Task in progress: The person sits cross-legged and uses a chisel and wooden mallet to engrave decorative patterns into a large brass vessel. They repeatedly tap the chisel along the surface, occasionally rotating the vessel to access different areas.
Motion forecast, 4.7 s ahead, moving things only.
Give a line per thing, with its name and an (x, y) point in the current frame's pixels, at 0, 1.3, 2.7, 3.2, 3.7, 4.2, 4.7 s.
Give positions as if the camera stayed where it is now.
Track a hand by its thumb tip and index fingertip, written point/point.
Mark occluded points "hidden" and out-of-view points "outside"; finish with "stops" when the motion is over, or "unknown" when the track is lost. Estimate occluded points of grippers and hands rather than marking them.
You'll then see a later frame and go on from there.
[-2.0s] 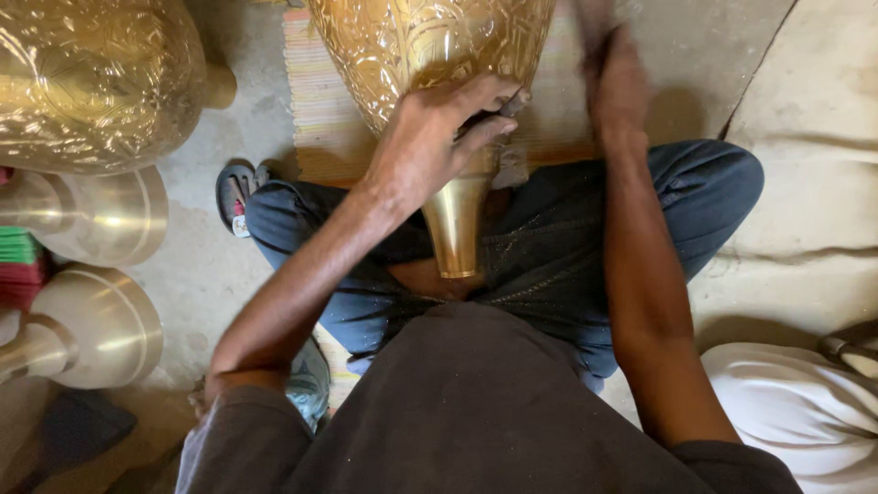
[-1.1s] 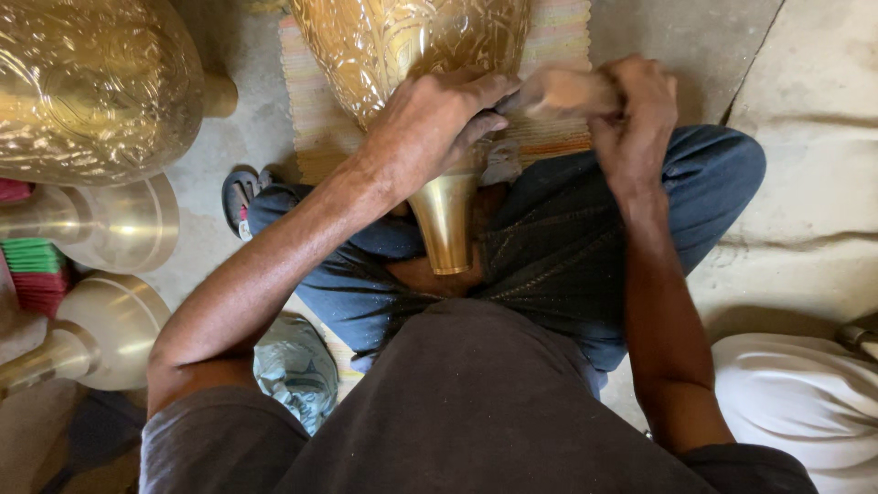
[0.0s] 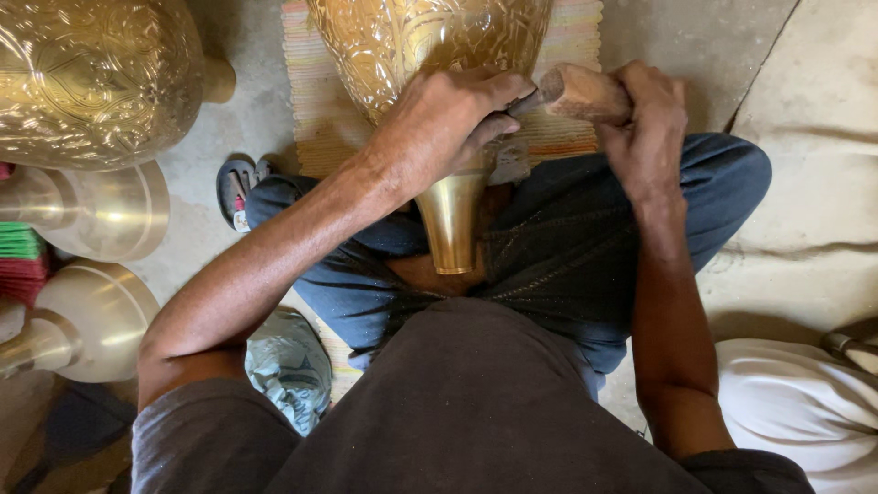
wooden mallet: (598, 96) (648, 74) (607, 81) (632, 66) (656, 63) (615, 88) (599, 101)
small metal chisel: (523, 103) (518, 104) (512, 107) (508, 106) (506, 117) (503, 120) (498, 121)
left hand: (512, 128)/(529, 85) (509, 132)/(520, 88) (502, 133)/(512, 87) (501, 134)/(509, 89) (496, 144)/(498, 102) (497, 149)/(503, 109) (499, 148)/(506, 105)
right hand: (614, 102)/(620, 100) (616, 106)/(634, 97) (620, 93)/(644, 77) (621, 99)/(639, 83) (613, 108)/(628, 77) (627, 101)/(635, 82) (639, 106)/(643, 75)

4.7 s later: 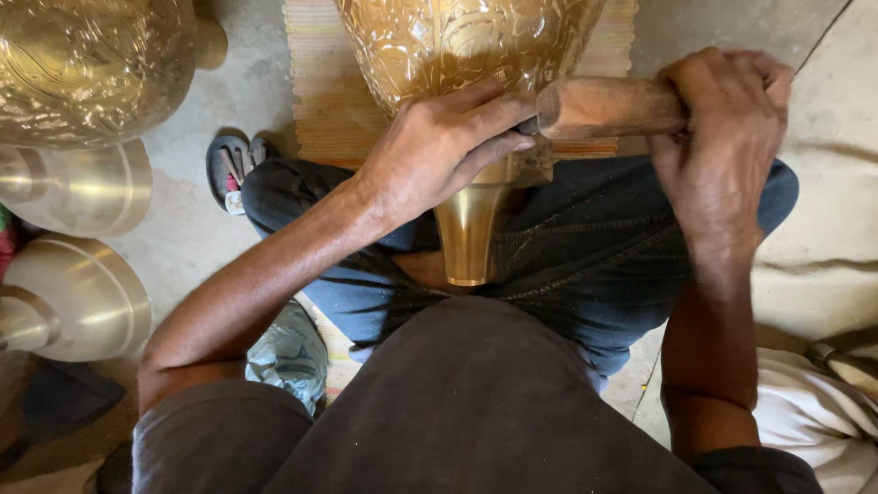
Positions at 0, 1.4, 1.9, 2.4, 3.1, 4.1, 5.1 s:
wooden mallet: (631, 107) (630, 102) (628, 102) (658, 81) (646, 79) (623, 89) (620, 90)
small metal chisel: (527, 125) (520, 128) (520, 130) (519, 128) (516, 127) (510, 126) (501, 128)
left hand: (524, 154)/(537, 108) (519, 153)/(525, 108) (512, 155)/(518, 115) (510, 155)/(515, 113) (505, 155)/(507, 111) (502, 153)/(505, 113) (496, 150)/(500, 108)
right hand: (671, 115)/(683, 86) (675, 105)/(682, 84) (660, 97)/(670, 73) (658, 98)/(669, 79) (665, 99)/(676, 78) (660, 87)/(674, 58) (686, 98)/(681, 69)

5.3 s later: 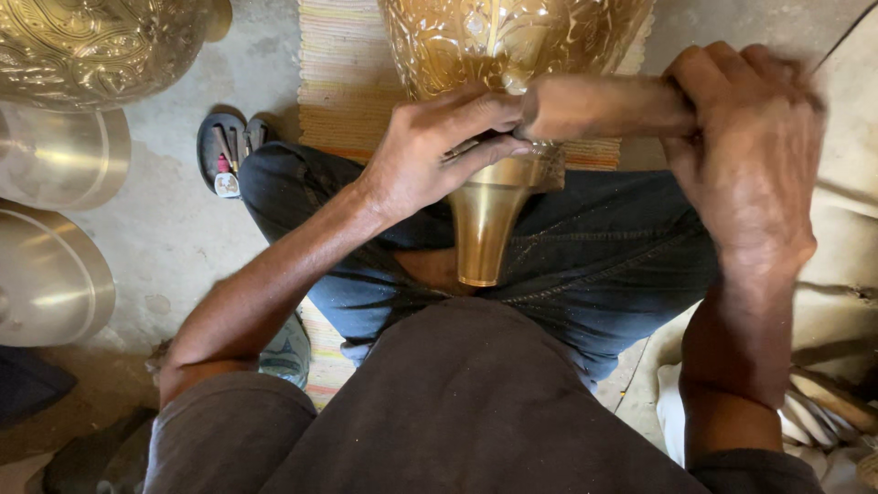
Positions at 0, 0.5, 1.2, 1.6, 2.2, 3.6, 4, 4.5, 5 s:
wooden mallet: (631, 107) (631, 103) (685, 75) (669, 78) (712, 67) (635, 94) (658, 71) (649, 79) (647, 78)
small metal chisel: (522, 131) (526, 127) (532, 120) (536, 118) (529, 119) hidden (532, 116) (525, 107) (526, 99)
large engraved brass vessel: (508, 77) (509, 75) (509, 77) (514, 75) (513, 72) (519, 62) stops
left hand: (515, 158)/(519, 117) (515, 156)/(523, 110) (519, 153)/(529, 107) (519, 152)/(530, 102) (519, 151)/(526, 105) (517, 149)/(522, 109) (516, 151)/(520, 110) (519, 138)/(522, 99) (524, 133)/(526, 95)
right hand: (683, 117)/(695, 97) (704, 118)/(713, 84) (693, 106)/(721, 74) (688, 105)/(700, 76) (684, 100)/(716, 72) (695, 103)/(708, 66) (682, 111)/(710, 62) (694, 113)/(733, 69) (700, 102)/(721, 64)

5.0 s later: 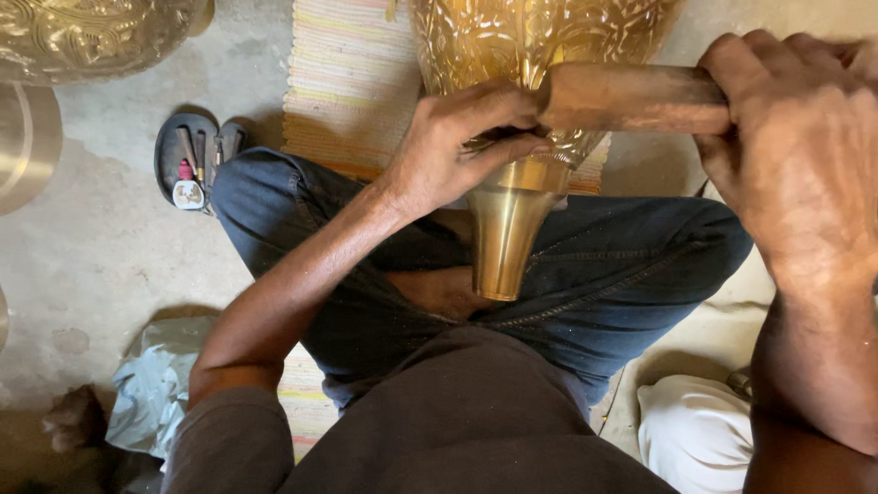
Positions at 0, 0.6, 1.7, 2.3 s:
wooden mallet: (656, 99) (711, 58) (648, 66) (709, 57)
small metal chisel: (537, 115) (542, 105) (524, 107) (529, 95)
large engraved brass vessel: (535, 80) (531, 89) (524, 93) (524, 97)
left hand: (534, 148)/(539, 111) (532, 137)/(538, 94) (527, 129)/(532, 88) (523, 127)/(527, 94)
right hand: (701, 123)/(728, 86) (700, 116)/(720, 96) (697, 81)/(708, 63) (708, 92)/(709, 58)

